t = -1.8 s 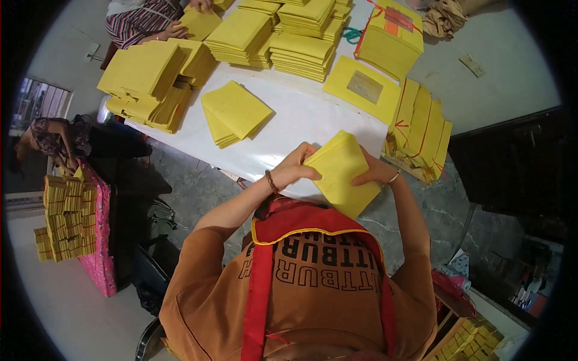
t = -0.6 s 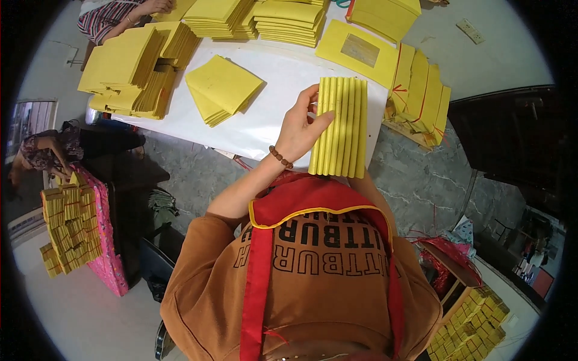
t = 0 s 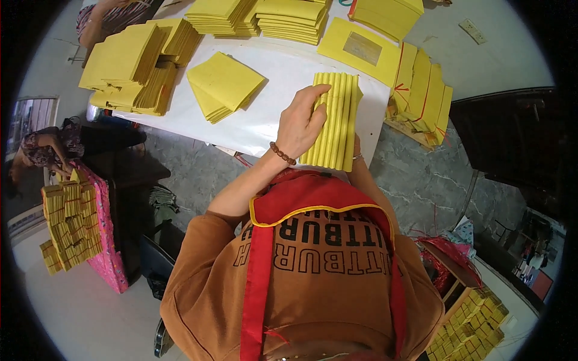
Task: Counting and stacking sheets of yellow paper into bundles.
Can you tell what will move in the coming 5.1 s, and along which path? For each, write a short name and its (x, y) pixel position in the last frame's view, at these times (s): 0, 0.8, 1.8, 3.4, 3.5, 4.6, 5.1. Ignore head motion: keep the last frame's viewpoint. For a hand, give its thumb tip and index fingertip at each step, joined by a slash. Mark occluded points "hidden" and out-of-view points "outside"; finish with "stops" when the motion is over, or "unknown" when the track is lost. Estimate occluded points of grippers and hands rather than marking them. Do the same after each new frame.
thick stack of folded yellow paper: (333, 122) (330, 121) (339, 121) (338, 111) (340, 112) (363, 110) (382, 105)
folded yellow paper packet: (227, 80) (227, 80) (228, 76) (298, 83) (306, 93) hidden hidden
small stack of folded yellow paper: (211, 106) (211, 106) (211, 106) (211, 106) (211, 106) (216, 89) (289, 96)
left hand: (321, 107)/(324, 88) (327, 111)/(314, 88) (214, 84)/(199, 76) (292, 91)/(281, 69) (312, 101)/(306, 77) (213, 92)/(195, 97) (286, 101)/(282, 99)
right hand: (346, 126)/(329, 118) (345, 127)/(328, 119) (347, 126)/(346, 108) (359, 125)/(347, 106) (356, 125)/(346, 105) (369, 123)/(358, 116) (382, 125)/(370, 115)

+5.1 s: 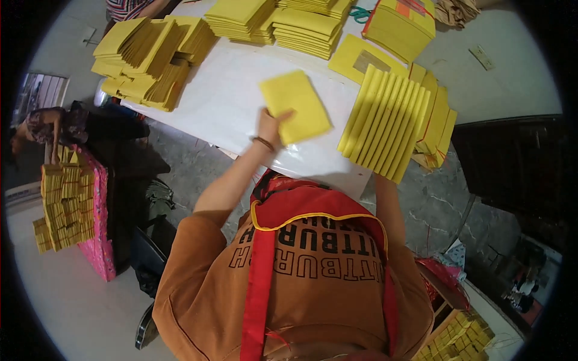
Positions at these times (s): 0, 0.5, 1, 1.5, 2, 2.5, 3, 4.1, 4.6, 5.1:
thick stack of folded yellow paper: (385, 124) (348, 102) (236, 82) (229, 59) (230, 57) (233, 57) (229, 49) stops
small stack of folded yellow paper: (295, 107) (324, 140) (324, 140) (324, 140) (324, 140) (324, 140) (324, 140) (320, 121) (291, 65) (291, 63)
left hand: (291, 112)/(289, 109) (293, 92)/(282, 87) (225, 86)/(222, 82) (220, 61)/(210, 66) (223, 58)/(212, 64) (228, 55)/(215, 70) (242, 82)/(244, 88) (314, 121)/(308, 111) (286, 66)/(286, 72) (287, 67)/(293, 77)
right hand: (383, 144)/(372, 132) (370, 110)/(356, 98) (261, 72)/(274, 63) (266, 75)/(270, 69) (259, 34)/(263, 28) (290, 57)/(288, 53) (381, 141)/(379, 137) (335, 133)/(346, 115) (318, 79)/(331, 78) (304, 81)/(315, 75)

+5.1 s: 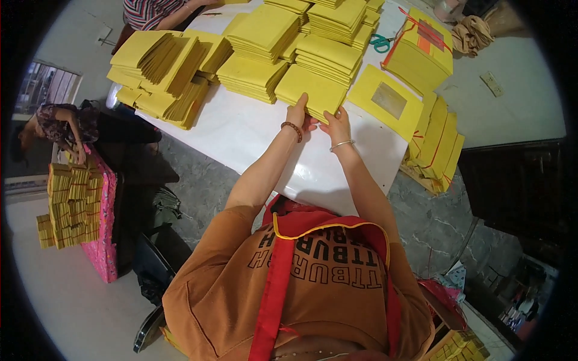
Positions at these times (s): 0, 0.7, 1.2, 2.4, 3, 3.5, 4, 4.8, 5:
red plastic string: (409, 19) (409, 19) (409, 19) (409, 19) (410, 24) (417, 15) outside (446, 34) (425, 17)
left hand: (307, 95)/(312, 105) (314, 113)/(311, 98) (344, 154)/(354, 140) (375, 189)/(382, 180) (405, 43)/(395, 27) outside unknown
right hand: (323, 111)/(333, 104) (326, 120)/(337, 113) (377, 216)/(382, 212) (377, 194)/(384, 188) (367, 165)/(381, 158) (441, 116)/(445, 110) (443, 42)/(459, 35) (432, 77)/(427, 78) (424, 84)/(418, 86)

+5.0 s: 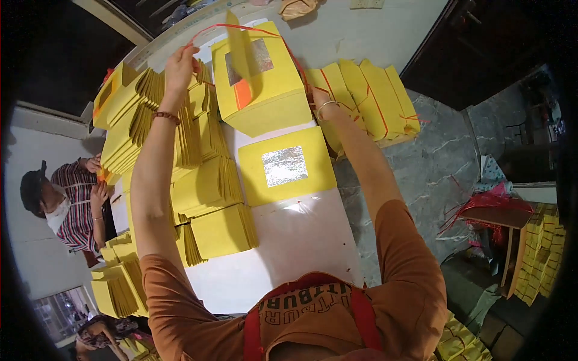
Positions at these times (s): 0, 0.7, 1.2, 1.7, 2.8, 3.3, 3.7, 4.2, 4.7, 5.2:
red plastic string: (248, 28) (248, 12) (236, 20) (201, 58) (201, 58) (201, 58) (211, 63) (187, 114) (248, 221) (244, 217)
tall stack of yellow foil-printed sheets: (262, 79) (262, 79) (262, 79) (277, 71) (270, 73) (267, 73) (276, 62) (321, 105) (321, 262) (320, 251)
left hand: (206, 37)/(212, 42) (144, 4)/(153, 3) (166, 34)/(168, 32) (221, 56)/(240, 61) (234, 78)/(233, 79) (232, 75)/(248, 74) (225, 51)/(245, 51) (234, 91)/(265, 91) (275, 256)/(284, 237) (277, 241)/(285, 225)
right hand: (317, 85)/(315, 91) (307, 69)/(302, 66) (324, 49)/(324, 46) (328, 71)/(334, 70) (313, 58)/(291, 65) (319, 59)/(299, 62) (333, 55)/(316, 58) (399, 89)/(383, 91) (370, 248)/(358, 241) (358, 242)/(350, 233)

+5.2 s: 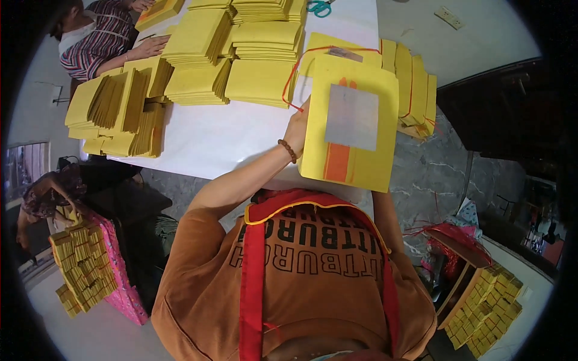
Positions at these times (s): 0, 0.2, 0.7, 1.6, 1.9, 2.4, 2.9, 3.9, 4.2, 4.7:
red plastic string: (296, 67) (301, 64) (317, 27) (312, 25) stops
left hand: (313, 100)/(320, 97) (309, 90)/(314, 88) (318, 72)/(320, 73) (300, 101)/(311, 87) (286, 105)/(302, 98) (295, 129)/(307, 131) (275, 103)/(281, 97) (328, 185)/(344, 152) (323, 179)/(338, 155) (317, 170)/(322, 162)
right hand: (373, 144)/(365, 138) (379, 137)/(372, 132) (392, 130)/(382, 128) (412, 165)/(397, 129) (416, 158)/(395, 129) (395, 130)/(376, 118) unknown

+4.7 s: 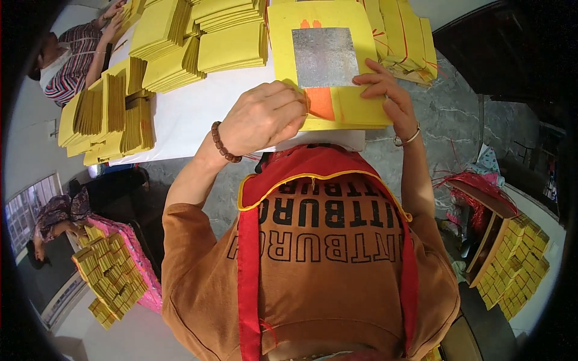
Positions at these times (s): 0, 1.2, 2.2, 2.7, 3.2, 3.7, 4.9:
thin bunch of yellow foil-printed sheets: (325, 62) (326, 62) (325, 61) (326, 60) (326, 58) (329, 97) (333, 83)
left hand: (297, 119)/(301, 108) (309, 131)/(312, 110) (307, 138)/(325, 107) (307, 107)/(307, 101) (289, 94)/(300, 70) (289, 121)/(298, 106) (315, 77)/(324, 40)
right hand: (376, 103)/(365, 97) (370, 98)/(359, 91) (371, 93)/(359, 83) (374, 93)/(361, 83) (370, 93)/(365, 71) (366, 136)/(360, 117) (364, 79)/(366, 60)

